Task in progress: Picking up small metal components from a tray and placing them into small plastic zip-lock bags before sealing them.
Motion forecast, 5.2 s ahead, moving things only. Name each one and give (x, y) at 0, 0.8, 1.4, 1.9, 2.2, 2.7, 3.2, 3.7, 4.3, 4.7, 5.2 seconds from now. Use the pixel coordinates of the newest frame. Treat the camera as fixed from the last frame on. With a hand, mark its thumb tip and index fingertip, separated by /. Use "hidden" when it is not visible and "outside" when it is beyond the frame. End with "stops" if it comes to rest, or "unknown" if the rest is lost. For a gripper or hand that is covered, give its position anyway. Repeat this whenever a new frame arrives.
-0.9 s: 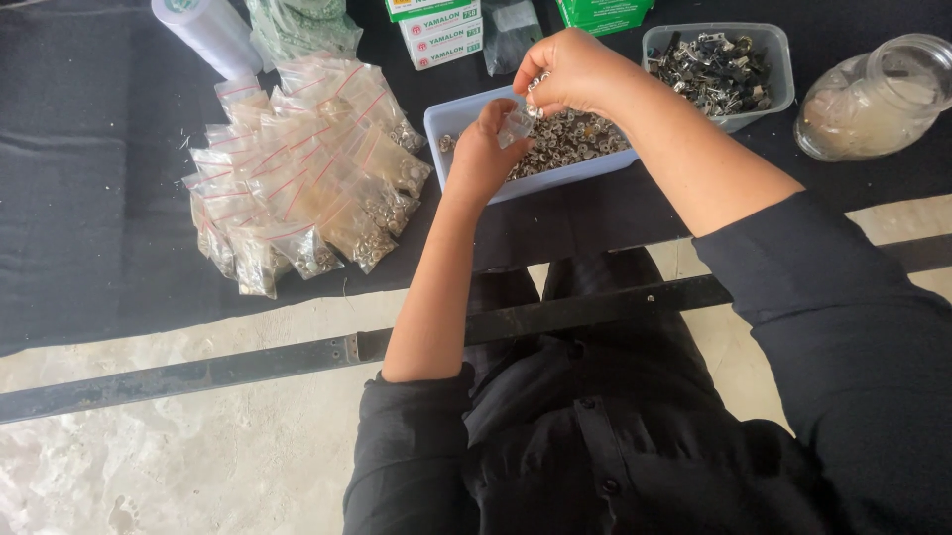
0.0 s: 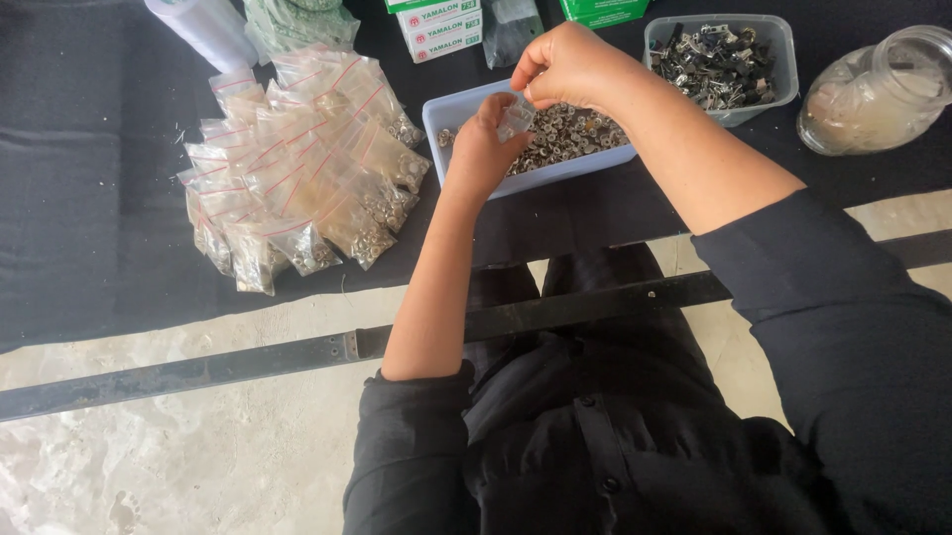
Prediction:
handful of small silver metal components: hidden hidden hidden hidden hidden (581, 99) (574, 98) (544, 81) (537, 77) (536, 82) (535, 84)
right hand: (532, 95)/(512, 89) (530, 89)/(504, 94) (515, 84)/(495, 80) (548, 165)/(518, 118) (565, 149)/(550, 149) (579, 98)/(569, 88) (572, 79)/(562, 78) (536, 93)/(529, 79) (531, 97)/(519, 89) stops

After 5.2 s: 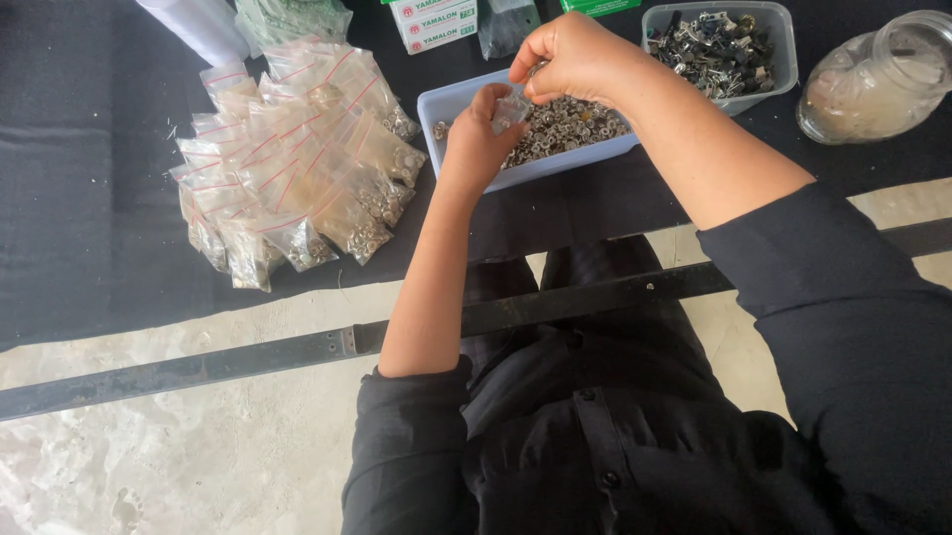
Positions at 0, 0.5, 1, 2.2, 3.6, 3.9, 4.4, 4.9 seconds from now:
small clear zip-lock bag: (509, 111) (509, 111) (510, 112) (492, 121) (575, 210) (579, 218) (465, 225) (385, 183)
left hand: (526, 127)/(509, 94) (524, 127)/(509, 93) (525, 126)/(507, 95) (471, 92)/(488, 65) (603, 232)/(593, 221) (590, 230)/(588, 197) (468, 212)/(476, 212) (379, 176)/(368, 158)
right hand: (528, 90)/(514, 82) (528, 95)/(510, 86) (526, 94)/(504, 87) (545, 106)/(540, 103) (591, 187)/(595, 181) (590, 208)/(595, 201) (601, 211)/(596, 203) (616, 216)/(610, 209)

